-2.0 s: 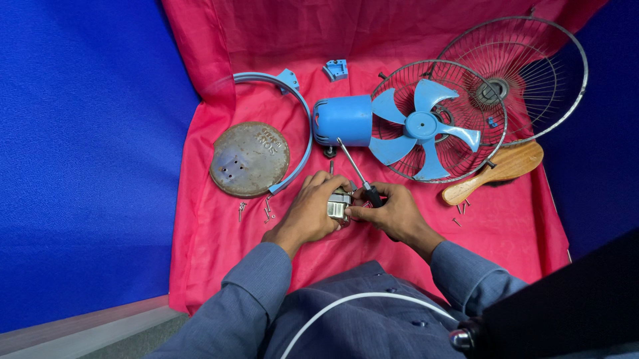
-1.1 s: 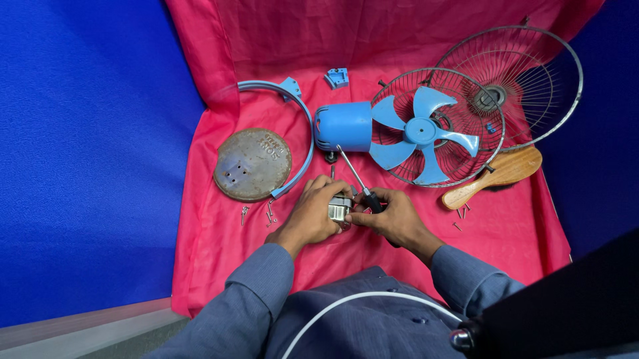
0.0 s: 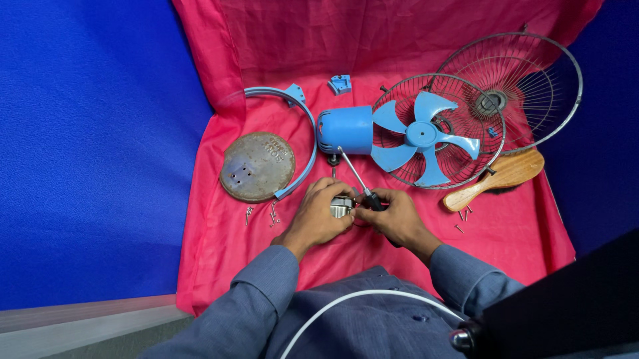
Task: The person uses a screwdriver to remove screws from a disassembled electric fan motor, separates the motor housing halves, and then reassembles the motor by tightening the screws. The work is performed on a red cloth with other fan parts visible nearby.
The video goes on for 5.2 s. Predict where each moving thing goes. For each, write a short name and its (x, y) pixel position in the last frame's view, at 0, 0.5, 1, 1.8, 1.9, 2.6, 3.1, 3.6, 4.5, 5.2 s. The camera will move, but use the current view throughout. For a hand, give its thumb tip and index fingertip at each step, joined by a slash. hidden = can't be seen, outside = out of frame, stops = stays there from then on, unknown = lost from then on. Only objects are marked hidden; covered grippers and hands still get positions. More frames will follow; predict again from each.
black-handled screwdriver: (367, 192) (387, 187) (380, 189) (380, 179) (377, 179) (378, 178) (374, 179) (371, 181) (369, 177) (365, 172)
left hand: (351, 217)/(351, 196) (347, 208)/(349, 193) (351, 210)/(349, 188) (349, 228)/(348, 188) stops
right hand: (356, 213)/(358, 206) (384, 200)/(386, 197) (379, 202)/(383, 198) (367, 193)/(364, 191) (362, 195)/(360, 193) (361, 194)/(357, 192) (359, 194)/(355, 194) (358, 197)/(356, 200) (357, 196)/(355, 197) (357, 194)/(355, 192)

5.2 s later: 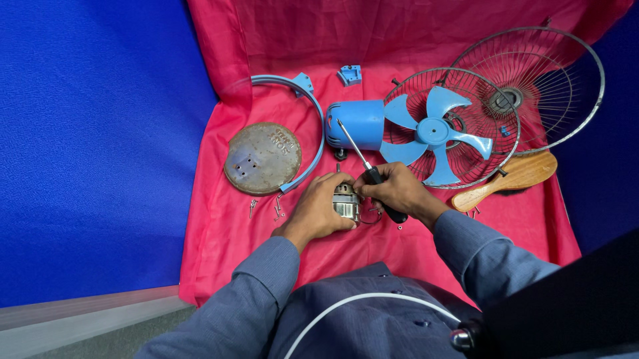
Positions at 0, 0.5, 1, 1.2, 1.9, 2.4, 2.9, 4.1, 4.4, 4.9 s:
black-handled screwdriver: (369, 169) (366, 172) (370, 177) (368, 179) (365, 175) (367, 176) (372, 177) (371, 175) (372, 175) (364, 183)
left hand: (353, 226)/(350, 183) (352, 228)/(350, 184) (352, 227)/(350, 186) (352, 228)/(350, 187) (351, 229)/(349, 188) (351, 230)/(350, 188) (351, 226)/(347, 194) (353, 228)/(350, 192) (353, 229)/(350, 194) (352, 228)/(347, 196)

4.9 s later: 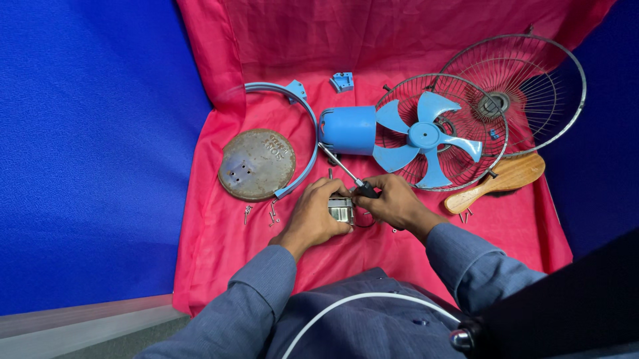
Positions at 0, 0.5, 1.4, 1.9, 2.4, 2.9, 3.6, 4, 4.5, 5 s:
metal fan motor with wires: (339, 207) (340, 208) (346, 204) (345, 193) (346, 191) (343, 194) stops
black-handled screwdriver: (360, 184) (368, 176) (377, 176) (375, 175) (373, 176) (372, 181) stops
left hand: (350, 230)/(344, 198) (351, 230)/(345, 197) (353, 226)/(354, 193) (359, 208)/(343, 184) stops

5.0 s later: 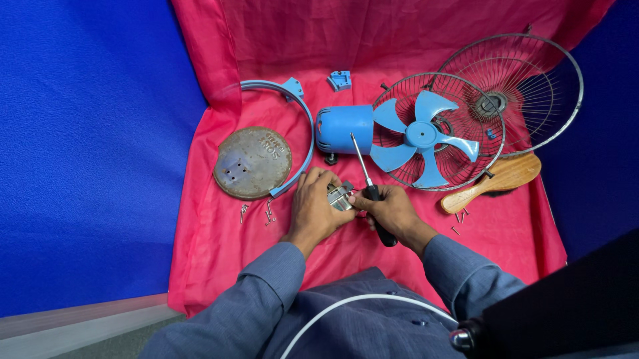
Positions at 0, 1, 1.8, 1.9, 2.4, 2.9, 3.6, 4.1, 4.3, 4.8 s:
black-handled screwdriver: (370, 185) (372, 186) (371, 184) (370, 184) (371, 186) (389, 187) (397, 221) stops
left hand: (353, 208)/(336, 187) (348, 210)/(336, 186) (348, 212)/(335, 185) (348, 212)/(335, 184) (349, 207)/(335, 185) (350, 196)/(331, 178) stops
right hand: (352, 200)/(355, 204) (352, 200)/(355, 205) (350, 198)/(354, 204) (350, 199)/(353, 203) (350, 199)/(354, 205) (381, 202)/(377, 193) (398, 236)/(403, 230) (395, 235)/(399, 229) (395, 237)/(399, 227) (404, 232)/(401, 224)

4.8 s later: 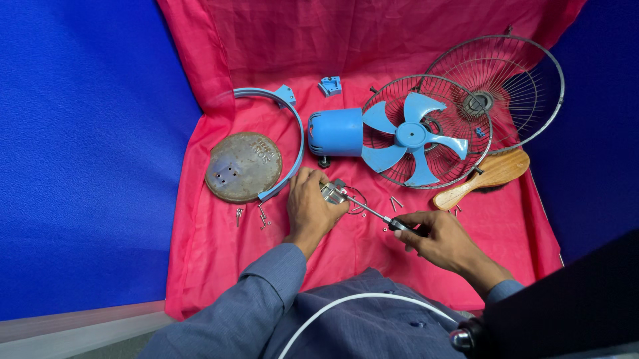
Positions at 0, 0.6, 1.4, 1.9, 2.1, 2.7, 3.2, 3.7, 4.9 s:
right hand: (398, 235)/(395, 227) (395, 239)/(394, 238) (395, 237)/(396, 242) (393, 247)/(398, 235) (394, 238)/(394, 241) (394, 239)/(399, 230) (395, 229)/(397, 244) (394, 235)/(397, 233) (389, 229)/(394, 235)

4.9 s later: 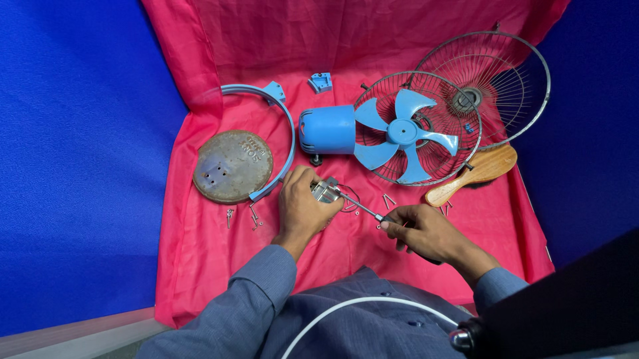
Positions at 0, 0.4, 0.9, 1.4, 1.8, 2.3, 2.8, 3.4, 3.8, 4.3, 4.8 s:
right hand: (381, 227)/(386, 233) (382, 231)/(389, 226) (383, 235)/(394, 226) (381, 236)/(393, 224) (380, 224)/(386, 232) (382, 227)/(391, 232) (381, 230)/(391, 226) (381, 230)/(389, 225) (380, 236)/(386, 216) (385, 221)/(387, 228) (395, 222)/(390, 216)

